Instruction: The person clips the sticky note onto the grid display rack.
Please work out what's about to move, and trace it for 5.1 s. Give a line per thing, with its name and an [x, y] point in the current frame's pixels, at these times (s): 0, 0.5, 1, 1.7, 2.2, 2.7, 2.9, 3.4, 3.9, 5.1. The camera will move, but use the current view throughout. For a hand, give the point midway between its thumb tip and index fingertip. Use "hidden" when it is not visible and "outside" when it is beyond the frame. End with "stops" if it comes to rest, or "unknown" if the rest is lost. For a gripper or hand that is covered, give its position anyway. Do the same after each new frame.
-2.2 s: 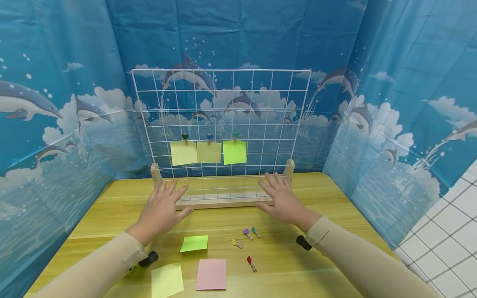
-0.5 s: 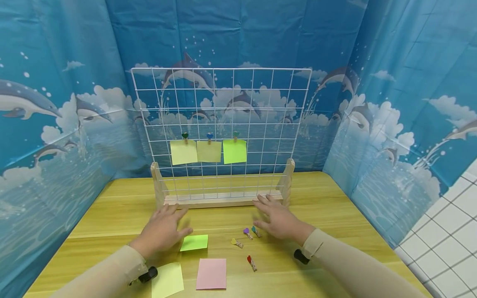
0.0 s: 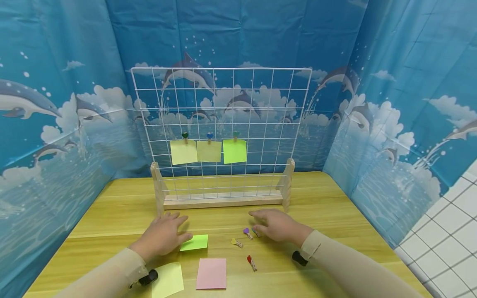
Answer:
bright green sticky note: [196, 243] [196, 243] [195, 245] [195, 248] [196, 248] [195, 247] [196, 247] [196, 248] [196, 247] [213, 216]
left hand: [196, 227] [197, 233] [197, 236] [197, 239] [197, 241] [196, 243] [197, 243] [197, 244] [198, 238] [217, 209]
right hand: [258, 219] [257, 225] [257, 229] [259, 232] [260, 232] [260, 229] [261, 230] [263, 232] [265, 229] [271, 232]

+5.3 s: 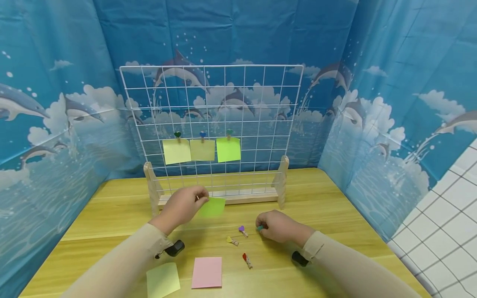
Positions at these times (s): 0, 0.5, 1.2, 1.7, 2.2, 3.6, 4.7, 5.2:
bright green sticky note: [211, 208] [228, 186] [244, 164] [249, 155] [250, 151] stops
teal heart clothespin: [260, 228] [260, 230] [262, 230] [262, 231] [262, 231] [263, 174] [258, 137] [257, 137]
left hand: [216, 200] [231, 180] [246, 156] [249, 142] [251, 138] stops
right hand: [267, 230] [266, 231] [268, 231] [269, 232] [270, 233] [269, 175] [266, 134] [265, 133]

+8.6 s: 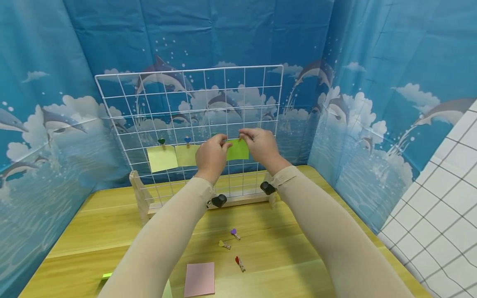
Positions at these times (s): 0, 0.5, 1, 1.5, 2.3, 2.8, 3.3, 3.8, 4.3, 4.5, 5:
left hand: [237, 140] [237, 140] [237, 140] [237, 141] [237, 140] [233, 144] [218, 160] [202, 176] [192, 190] [189, 194] [187, 197]
right hand: [246, 133] [246, 133] [245, 133] [246, 133] [247, 131] [248, 132] [252, 142] [250, 158] [248, 173] [247, 178] [246, 183]

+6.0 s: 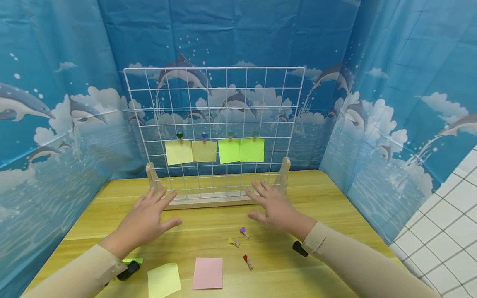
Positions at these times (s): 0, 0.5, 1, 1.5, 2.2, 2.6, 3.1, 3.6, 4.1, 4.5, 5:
bright green sticky note: [132, 261] [132, 261] [132, 261] [132, 261] [126, 270] [123, 275] [124, 276] [126, 274] stops
left hand: [187, 205] [172, 218] [156, 234] [149, 244] [139, 260] [138, 264] [138, 265] [135, 267] [135, 269] [134, 266] [133, 261]
right hand: [254, 202] [250, 212] [247, 222] [247, 230] [247, 233] [248, 234] [248, 235] [248, 235] [249, 235] [251, 236] [254, 237]

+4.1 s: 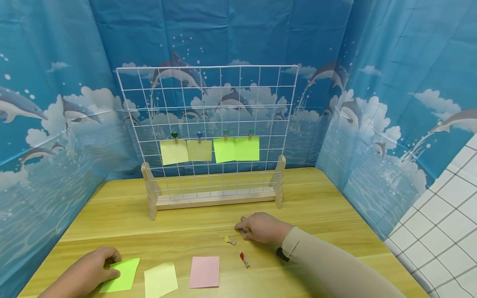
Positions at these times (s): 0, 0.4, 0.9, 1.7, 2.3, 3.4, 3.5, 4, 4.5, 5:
bright green sticky note: [121, 275] [121, 275] [120, 275] [133, 257] [162, 236] [216, 196] [221, 192] [240, 178] [256, 165] [267, 157]
purple heart clothespin: [241, 230] [243, 230] [245, 229] [248, 229] [250, 226] [267, 202] [269, 199] [279, 190] [284, 186] [288, 184]
left hand: [131, 269] [130, 267] [129, 262] [139, 242] [166, 224] [219, 185] [224, 181] [245, 166] [259, 151] [269, 141]
right hand: [245, 234] [248, 235] [251, 236] [253, 234] [255, 225] [274, 202] [276, 199] [286, 190] [292, 187] [296, 184]

